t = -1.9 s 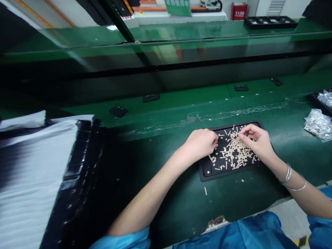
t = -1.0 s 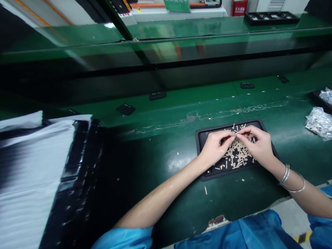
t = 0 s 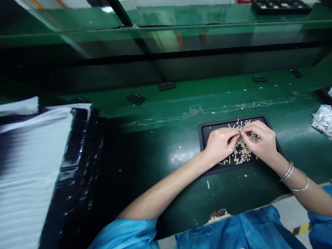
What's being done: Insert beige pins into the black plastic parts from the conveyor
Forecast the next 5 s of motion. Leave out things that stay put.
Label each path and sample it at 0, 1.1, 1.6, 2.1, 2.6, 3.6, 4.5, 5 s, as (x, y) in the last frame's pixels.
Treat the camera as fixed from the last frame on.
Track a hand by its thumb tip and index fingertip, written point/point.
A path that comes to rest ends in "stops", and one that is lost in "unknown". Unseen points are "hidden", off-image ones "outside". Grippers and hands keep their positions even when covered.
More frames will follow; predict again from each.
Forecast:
black plastic part: (168, 86) (168, 86) (168, 86) (168, 86) (168, 86) hidden (239, 137) (237, 137)
left hand: (238, 134)/(241, 139) (239, 133)/(244, 135) (238, 135)/(244, 137) (240, 130)/(241, 136) (242, 134)/(233, 140) (205, 84)/(205, 80) (242, 135)/(234, 124) (242, 136)/(231, 131)
right hand: (243, 131)/(242, 135) (244, 132)/(243, 134) (243, 134)/(241, 136) (254, 125)/(249, 127) (243, 136)/(241, 137) (245, 137)/(245, 140) (243, 131)/(246, 133) (244, 131)/(246, 132)

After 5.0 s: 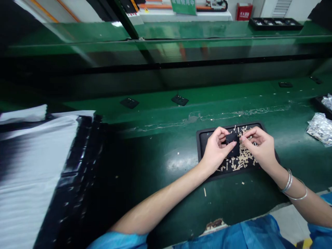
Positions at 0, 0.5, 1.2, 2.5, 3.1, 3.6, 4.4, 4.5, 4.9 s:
black plastic part: (233, 144) (232, 143) (232, 143) (233, 145) (233, 141) (231, 140) (234, 140) (236, 140) (240, 107)
left hand: (239, 143)/(228, 138) (238, 144)/(229, 139) (239, 143)/(229, 138) (240, 144)/(231, 136) (244, 149)/(237, 131) (235, 145)/(240, 130) (236, 138)/(234, 128) (236, 137)/(234, 129) (226, 128)/(223, 118)
right hand: (241, 138)/(243, 139) (242, 138)/(244, 140) (240, 137)/(242, 138) (241, 137)/(244, 137) (240, 140)/(244, 139) (238, 144)/(243, 144) (239, 136)/(234, 135) (239, 137)/(234, 135) (245, 106)/(246, 107)

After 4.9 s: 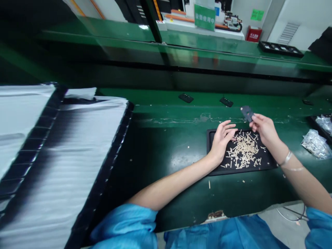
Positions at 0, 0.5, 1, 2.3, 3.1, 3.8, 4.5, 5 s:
black plastic part: (247, 114) (264, 103) stops
left hand: (235, 130)/(231, 122) (224, 122)/(228, 119) (227, 122)/(231, 125) (242, 140)/(241, 143) (240, 141)/(242, 146) (240, 142)/(240, 148) (242, 139)/(241, 143) (240, 142)/(242, 146)
right hand: (250, 114)/(251, 115) (234, 140)/(235, 141) (234, 147)/(234, 148) (243, 140)/(245, 142) (244, 140)/(242, 141) (244, 141)/(242, 143) (254, 136)/(251, 138) (243, 142)/(242, 143)

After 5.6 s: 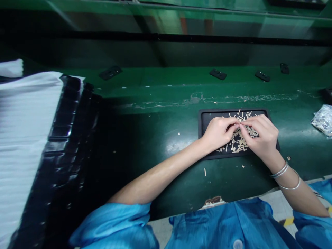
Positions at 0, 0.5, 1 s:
left hand: (237, 125)/(241, 130) (240, 120)/(237, 127) (240, 125)/(229, 131)
right hand: (242, 125)/(240, 127) (257, 119)/(250, 119) (242, 129)/(240, 129)

